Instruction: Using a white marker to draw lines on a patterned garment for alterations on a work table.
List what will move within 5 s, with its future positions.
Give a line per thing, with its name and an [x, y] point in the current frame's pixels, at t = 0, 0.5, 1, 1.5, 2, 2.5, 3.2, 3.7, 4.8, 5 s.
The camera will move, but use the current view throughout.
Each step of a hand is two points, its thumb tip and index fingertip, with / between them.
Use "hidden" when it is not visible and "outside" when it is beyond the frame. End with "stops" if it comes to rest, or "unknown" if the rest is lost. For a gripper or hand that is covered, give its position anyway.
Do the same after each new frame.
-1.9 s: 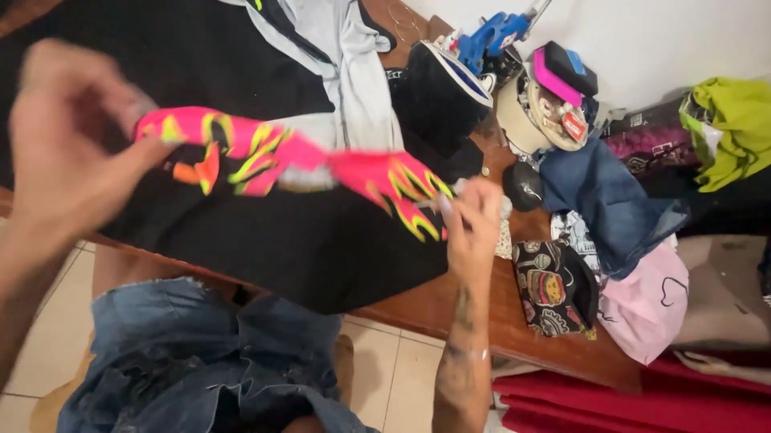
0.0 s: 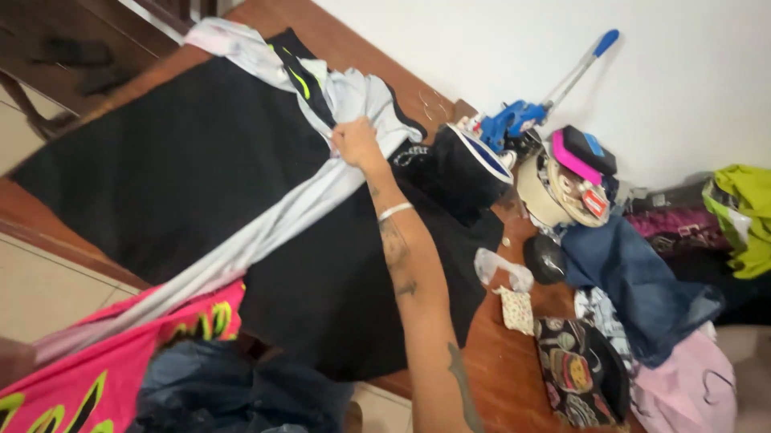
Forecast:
pink, yellow and black patterned garment with pale inside: [283, 216] [356, 153] [379, 255] [363, 257] [355, 277] [348, 218] [333, 282] [346, 276] [346, 268] [349, 266]
small red seam ripper: hidden hidden hidden [464, 189] [472, 180] [435, 231] [374, 316] [385, 312] [393, 271] [390, 261]
right hand: [329, 132]/[331, 137] [584, 92]/[582, 78] [577, 212]/[570, 206] [474, 200]/[471, 203] [476, 188]/[468, 192] [489, 78]/[483, 83] [381, 331]/[371, 340] [383, 325]/[373, 336] [398, 287]/[388, 290] [398, 277]/[381, 286]

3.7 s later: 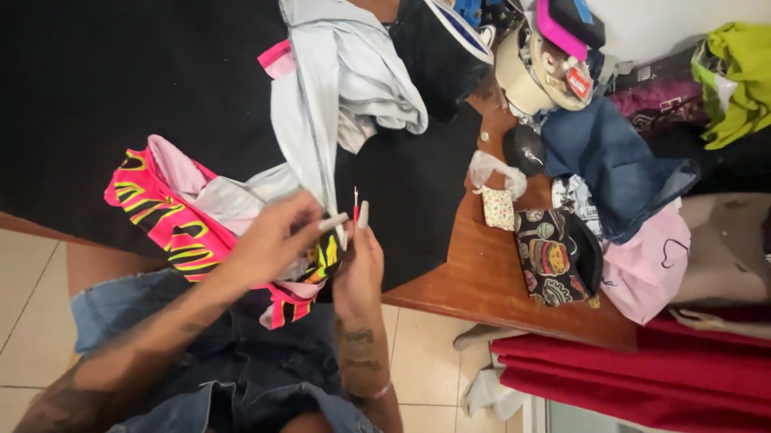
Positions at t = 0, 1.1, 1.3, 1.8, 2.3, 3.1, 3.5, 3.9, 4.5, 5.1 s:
pink, yellow and black patterned garment with pale inside: [307, 174] [303, 162] [305, 158] [340, 143] [345, 141] [353, 154] [380, 141] [355, 150] [351, 154] [335, 154]
small red seam ripper: [357, 209] [358, 160] [353, 147] [416, 64] [401, 80] [479, 45] outside [430, 64] [369, 68] [351, 72]
left hand: [326, 227]/[319, 224] [286, 195]/[287, 178] [314, 219]/[288, 198] [304, 134]/[298, 163] [322, 156]/[331, 155] [312, 299]/[326, 284] [398, 180]/[374, 119] [312, 150]/[319, 161] [337, 176]/[338, 152] [322, 193]/[333, 180]
right hand: [356, 223]/[347, 235] [366, 177]/[355, 183] [364, 164]/[347, 177] [426, 80]/[408, 97] [406, 94]/[394, 109] [477, 63]/[458, 76] [489, 8]/[451, 36] [444, 88]/[422, 104] [389, 79]/[368, 110] [372, 83]/[356, 108]

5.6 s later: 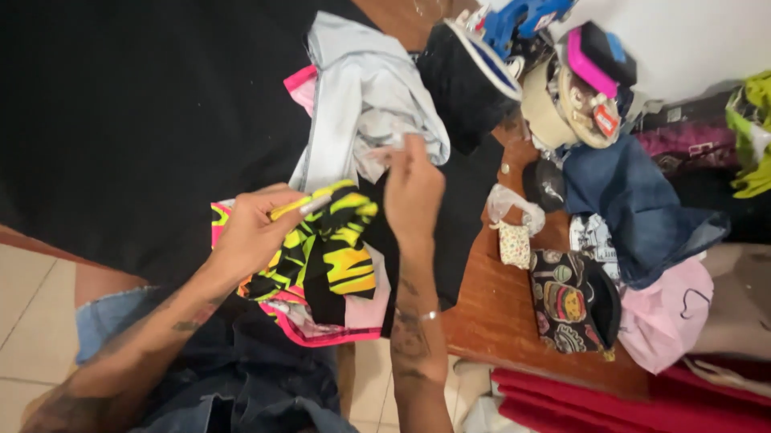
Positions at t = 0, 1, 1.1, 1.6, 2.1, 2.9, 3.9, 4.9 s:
pink, yellow and black patterned garment with pale inside: [335, 198] [319, 193] [320, 193] [320, 195] [321, 193] [325, 199] [339, 196] [327, 185]
small red seam ripper: [395, 147] [323, 229] [325, 229] [323, 230] [322, 229] [355, 169] [352, 128] [335, 217]
left hand: [311, 211]/[322, 206] [299, 210]/[319, 212] [299, 213]/[319, 212] [300, 214]/[319, 213] [298, 214]/[321, 211] [305, 225]/[315, 229] [329, 229]/[313, 208] [306, 204]/[317, 207]
right hand: [397, 146]/[395, 143] [330, 236]/[319, 265] [331, 237]/[321, 265] [331, 239]/[323, 268] [330, 238]/[322, 269] [364, 189]/[363, 176] [365, 147]/[356, 155] [341, 225]/[342, 246]

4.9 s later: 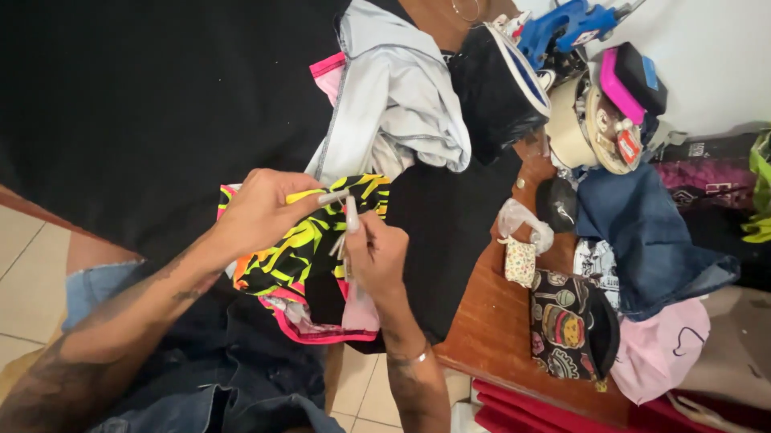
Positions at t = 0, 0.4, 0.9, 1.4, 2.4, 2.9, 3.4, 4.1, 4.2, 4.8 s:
pink, yellow and black patterned garment with pale inside: [343, 180] [340, 185] [339, 185] [337, 183] [353, 191] [360, 189] [340, 178] [344, 176] [344, 177] [345, 194]
small red seam ripper: [347, 214] [344, 212] [341, 211] [338, 206] [408, 127] [424, 93] [382, 207] [334, 203] [334, 203] [381, 176]
left hand: [319, 198]/[330, 201] [317, 198]/[327, 202] [317, 200]/[331, 201] [317, 209]/[332, 208] [315, 207]/[305, 189] [336, 193]/[345, 186] [315, 185]/[319, 191] [320, 197]/[324, 204] [322, 198]/[327, 204] [326, 219]/[336, 215]
right hand: [353, 224]/[351, 245] [348, 221]/[337, 234] [348, 220]/[340, 239] [342, 209]/[338, 239] [414, 143]/[408, 138] [430, 118]/[420, 121] [384, 212]/[383, 219] [343, 214]/[339, 234] [343, 213]/[338, 233] [394, 179]/[384, 164]

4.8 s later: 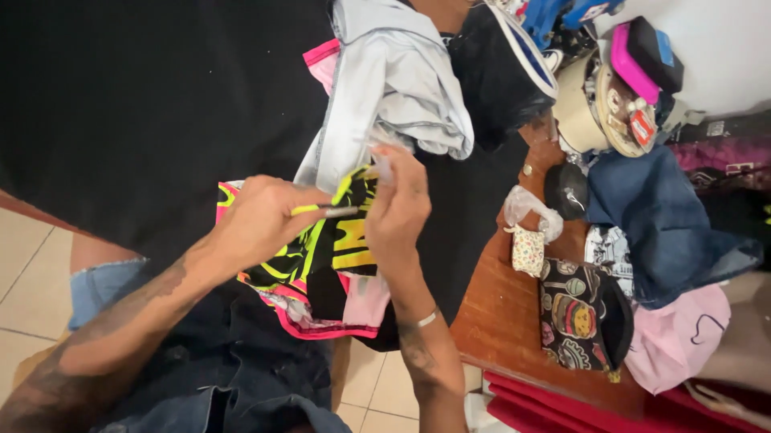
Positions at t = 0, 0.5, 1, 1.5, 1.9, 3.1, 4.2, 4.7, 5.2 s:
pink, yellow and black patterned garment with pale inside: [341, 186] [357, 196] [360, 193] [353, 179] [350, 159] [351, 160] [350, 162] [333, 190] [360, 183]
small red seam ripper: [377, 166] [438, 143] [396, 96] [426, 136] [345, 194] [341, 195] [338, 189] [345, 130] [446, 104]
left hand: [323, 212]/[333, 208] [328, 214]/[335, 220] [364, 207]/[367, 193] [331, 193]/[336, 202] [326, 180]/[323, 195] [325, 177]/[317, 200] [316, 192]/[323, 193] [322, 209]/[330, 197] [317, 189]/[305, 196]
right hand: [390, 169]/[380, 154] [438, 161]/[435, 153] [411, 125]/[396, 133] [426, 158]/[425, 153] [352, 206]/[355, 222] [350, 209]/[351, 228] [347, 200]/[346, 227] [350, 141]/[348, 135] [449, 120]/[445, 112]

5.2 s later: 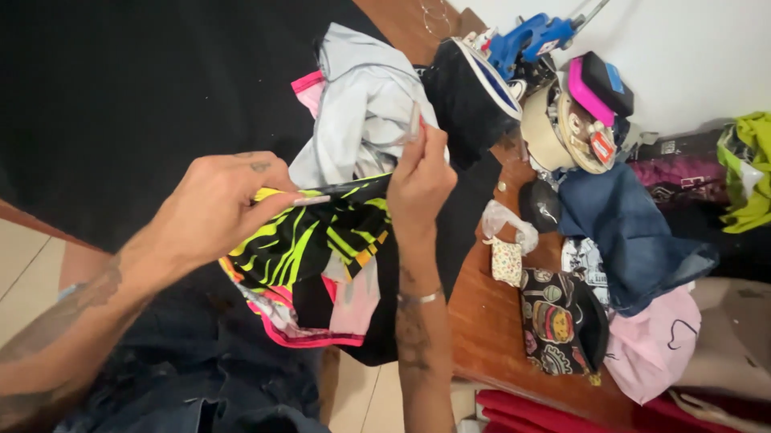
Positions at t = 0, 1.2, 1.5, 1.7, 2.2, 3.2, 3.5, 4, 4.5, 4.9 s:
pink, yellow and black patterned garment with pale inside: [341, 192] [342, 186] [328, 174] [325, 173] [328, 171] [326, 176] [324, 178] [330, 176] [322, 218] [338, 191]
small red seam ripper: [416, 120] [358, 102] [380, 175] [339, 200] [335, 198] [329, 201] [326, 203] [317, 199] [319, 133] [410, 103]
left hand: [302, 199]/[291, 206] [323, 199]/[336, 202] [313, 188]/[324, 193] [312, 196]/[319, 200] [310, 192]/[320, 200] [300, 190]/[309, 195] [301, 193]/[306, 197] [307, 198]/[313, 199] [307, 207]/[317, 203] [290, 203]/[280, 200]
right hand: [419, 134]/[416, 128] [365, 115]/[358, 133] [376, 189]/[364, 212] [348, 214]/[347, 238] [344, 213]/[346, 240] [338, 214]/[339, 240] [336, 215]/[340, 243] [325, 206]/[324, 236] [328, 143]/[322, 146] [411, 119]/[411, 113]

